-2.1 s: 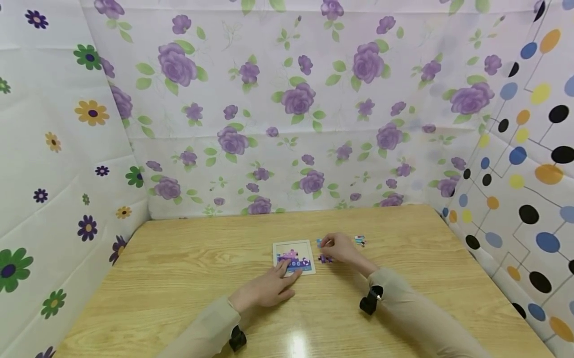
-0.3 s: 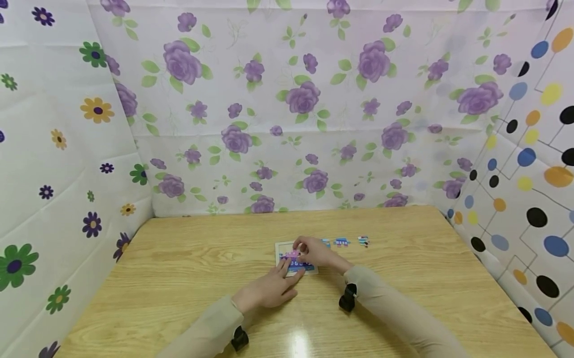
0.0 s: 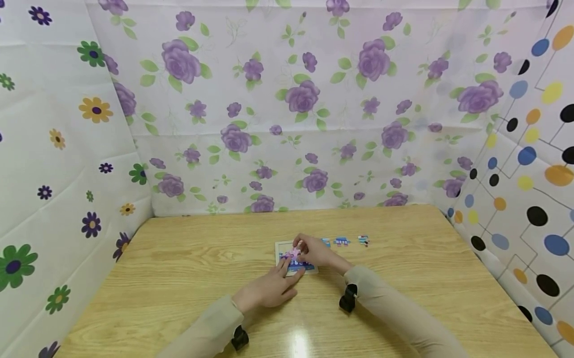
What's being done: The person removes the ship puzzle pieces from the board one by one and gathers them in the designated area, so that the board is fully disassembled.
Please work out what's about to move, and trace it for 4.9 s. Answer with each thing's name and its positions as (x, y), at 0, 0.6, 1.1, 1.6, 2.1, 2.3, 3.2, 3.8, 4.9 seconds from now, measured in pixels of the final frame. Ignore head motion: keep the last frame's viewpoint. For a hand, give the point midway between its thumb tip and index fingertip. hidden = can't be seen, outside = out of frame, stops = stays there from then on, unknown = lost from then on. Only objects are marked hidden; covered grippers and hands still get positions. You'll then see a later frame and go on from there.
pink pig puzzle piece: (296, 253) (304, 246) (314, 244) (324, 245) (333, 246) (338, 249) (345, 254) stops
right hand: (292, 251) (300, 241) (311, 240) (321, 240) (330, 242) (334, 245) (342, 250) (341, 249) (306, 245)

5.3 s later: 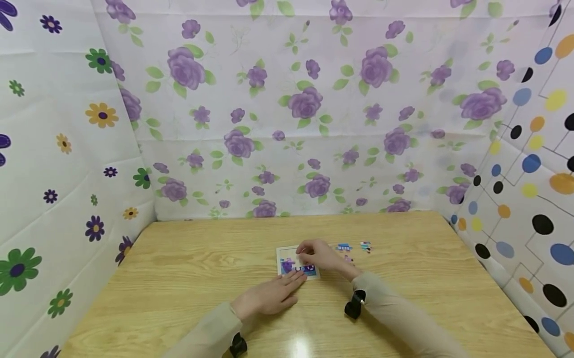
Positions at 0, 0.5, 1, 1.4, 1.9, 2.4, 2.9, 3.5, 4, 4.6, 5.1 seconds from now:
purple puzzle piece: (287, 264) (287, 264) (287, 264) (287, 263) (293, 257) (304, 255) (313, 255) (329, 254) (343, 253) (361, 258) (370, 261)
right hand: (295, 252) (287, 259) (286, 259) (285, 255) (292, 250) (302, 249) (312, 249) (326, 248) (342, 247) (358, 250) (367, 254)

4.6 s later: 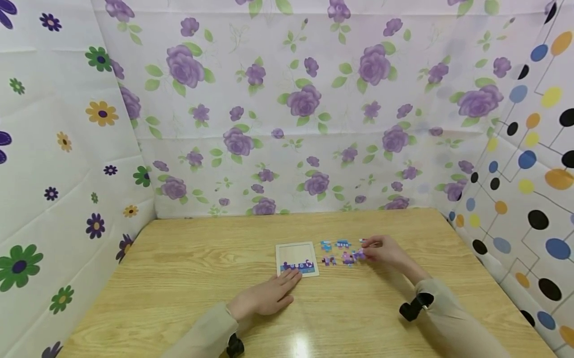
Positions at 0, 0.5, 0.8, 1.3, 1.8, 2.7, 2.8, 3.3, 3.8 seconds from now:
purple puzzle piece: (360, 255) (369, 258) stops
right hand: (357, 247) (366, 251) (367, 251) (364, 246) (352, 241) (318, 256) (314, 258) (304, 263) (303, 262)

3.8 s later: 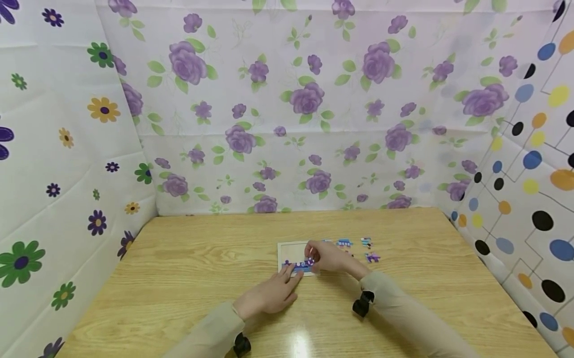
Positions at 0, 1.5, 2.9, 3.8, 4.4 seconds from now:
blue corner puzzle piece with life ring: (309, 264) (335, 277) stops
right hand: (305, 260) (329, 267) (324, 263) (312, 260) (298, 264)

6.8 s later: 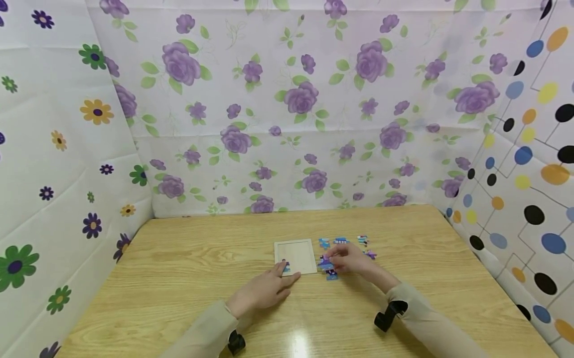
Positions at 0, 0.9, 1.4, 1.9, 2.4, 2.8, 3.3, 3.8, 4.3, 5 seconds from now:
blue and purple puzzle piece with portholes: (326, 265) (346, 270) (349, 271) stops
right hand: (324, 256) (345, 261) (346, 264) (346, 265) (336, 259) (318, 256) (298, 259) (285, 261) (283, 263) (281, 259)

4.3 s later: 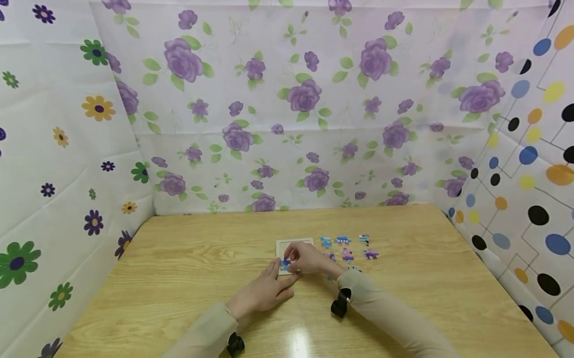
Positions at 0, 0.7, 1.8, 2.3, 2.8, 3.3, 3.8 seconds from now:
blue corner puzzle piece with purple tab: (286, 265) (286, 265) (322, 256) (338, 257) (353, 259) (364, 263) (377, 272)
right hand: (285, 261) (282, 257) (315, 247) (330, 248) (344, 248) (357, 252) (368, 259)

